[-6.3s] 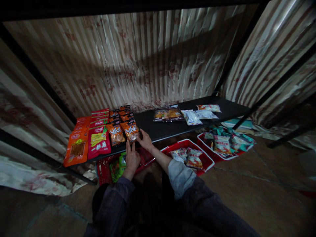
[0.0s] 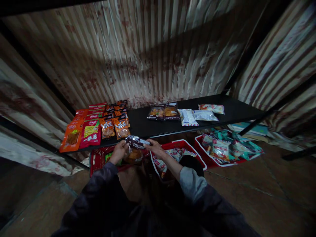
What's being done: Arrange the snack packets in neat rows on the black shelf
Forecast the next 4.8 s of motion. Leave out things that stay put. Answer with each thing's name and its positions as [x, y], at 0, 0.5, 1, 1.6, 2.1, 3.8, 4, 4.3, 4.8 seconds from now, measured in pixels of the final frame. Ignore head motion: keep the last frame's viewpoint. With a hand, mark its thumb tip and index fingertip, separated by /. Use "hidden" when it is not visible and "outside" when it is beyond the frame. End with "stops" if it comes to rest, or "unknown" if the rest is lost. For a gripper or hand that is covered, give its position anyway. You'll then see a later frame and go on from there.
brown potato slice packet with checkered edge: [135, 147] [144, 139] [147, 134] [145, 129] [143, 139] [146, 134] [144, 134] [140, 129] [139, 129]
left hand: [131, 145]/[128, 146] [139, 150]/[137, 147] [140, 145]/[139, 144] [142, 143]/[141, 141] [135, 131]/[132, 133] [138, 133]/[135, 135] unknown
right hand: [144, 145]/[144, 145] [155, 127]/[155, 128] [157, 116]/[158, 120] [152, 129]/[150, 131] [151, 138]/[148, 138] [155, 129]/[157, 131] [154, 128]/[155, 130] [153, 135]/[154, 134] [151, 138]/[153, 133]

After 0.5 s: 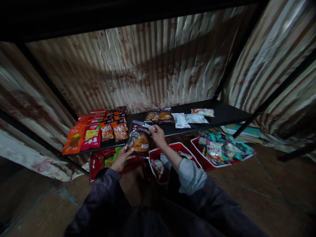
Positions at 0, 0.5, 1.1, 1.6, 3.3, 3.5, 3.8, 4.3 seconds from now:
brown potato slice packet with checkered edge: [139, 139] [142, 134] [140, 130] [138, 138] [141, 134] [140, 134] [136, 130] [135, 130]
left hand: [134, 148]/[133, 146] [135, 143]/[135, 143] [137, 141]/[137, 140] [131, 131]/[129, 133] [134, 134]/[132, 136] unknown
right hand: [149, 128]/[149, 129] [151, 118]/[152, 122] [146, 130]/[145, 132] [145, 138]/[143, 138] [149, 129]/[151, 132] [148, 128]/[150, 131] [147, 134]/[149, 134] [145, 138]/[147, 134]

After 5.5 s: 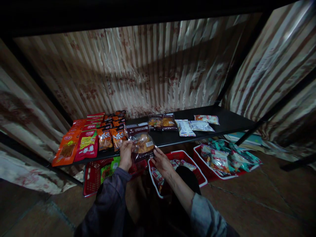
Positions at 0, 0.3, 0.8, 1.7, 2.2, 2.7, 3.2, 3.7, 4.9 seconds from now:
brown potato slice packet with checkered edge: [141, 142] [141, 141] [141, 141] [142, 141] [142, 142] [144, 142] [145, 150] [145, 152] [143, 153]
left hand: [133, 141]/[131, 144] [133, 142]/[131, 144] [133, 143]/[131, 145] [134, 143]/[132, 144] [141, 144]/[141, 145] [154, 149]/[156, 150] [132, 140]/[130, 139] [136, 145]/[136, 146] [132, 138]/[132, 141]
right hand: [154, 151]/[155, 148] [155, 150]/[156, 146] [155, 150]/[156, 145] [155, 150]/[156, 146] [150, 151]/[149, 143] [149, 159]/[148, 146] [154, 149]/[150, 148] [154, 151]/[148, 152] [153, 151]/[148, 150]

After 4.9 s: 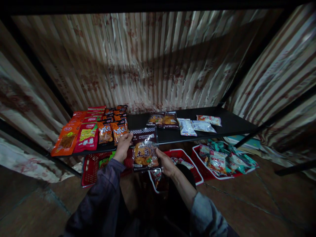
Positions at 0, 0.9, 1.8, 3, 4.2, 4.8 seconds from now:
brown potato slice packet with checkered edge: [145, 149] [145, 136] [152, 135] [149, 133] [149, 129] [149, 128]
left hand: [135, 133]/[134, 137] [136, 144]/[136, 145] [146, 149]/[143, 145] [145, 151]/[141, 147] [146, 142]/[143, 140] [145, 140]/[142, 139]
right hand: [155, 148]/[149, 146] [151, 154]/[151, 146] [158, 152]/[158, 145] [158, 151]/[158, 144] [157, 143]/[157, 135] [156, 141]/[157, 136]

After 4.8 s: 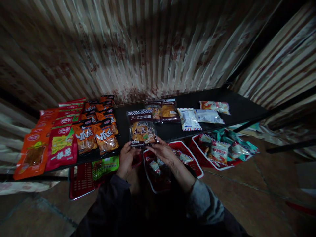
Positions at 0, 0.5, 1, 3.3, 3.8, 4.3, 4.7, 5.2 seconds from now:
brown potato slice packet with checkered edge: [142, 128] [140, 124] [131, 110] [124, 108] stops
left hand: [138, 146]/[135, 143] [135, 140]/[133, 137] [130, 122]/[119, 119] unknown
right hand: [153, 146]/[153, 138] [150, 138]/[151, 133] [139, 122]/[141, 116] [131, 115]/[135, 110] [131, 117]/[134, 111] [133, 121]/[133, 113] [135, 129]/[129, 127] [136, 129]/[133, 121]

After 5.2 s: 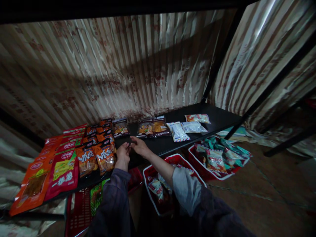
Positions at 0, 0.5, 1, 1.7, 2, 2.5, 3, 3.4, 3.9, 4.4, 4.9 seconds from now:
brown potato slice packet with checkered edge: [145, 128] [145, 128] [146, 129] [144, 129] [143, 129] [143, 132] [140, 151] [136, 161] [135, 165] [137, 174] [140, 181]
left hand: [127, 144]/[127, 141] [137, 136]/[134, 134] [139, 138]/[139, 136] [141, 139]/[140, 137] [141, 137]/[140, 136] [139, 138]/[138, 139] [131, 155]/[133, 154] [123, 162]/[127, 163] [122, 168]/[125, 166] [118, 166]/[123, 168] [125, 168]/[125, 170]
right hand: [131, 144]/[128, 137] [149, 142]/[149, 140] [149, 141]/[150, 140] [153, 130]/[154, 127] [148, 130]/[150, 127] [150, 127]/[150, 126] [146, 141]/[149, 142] [144, 141]/[145, 143] [142, 146]/[143, 146] [144, 152]/[145, 152] [146, 157]/[147, 154]

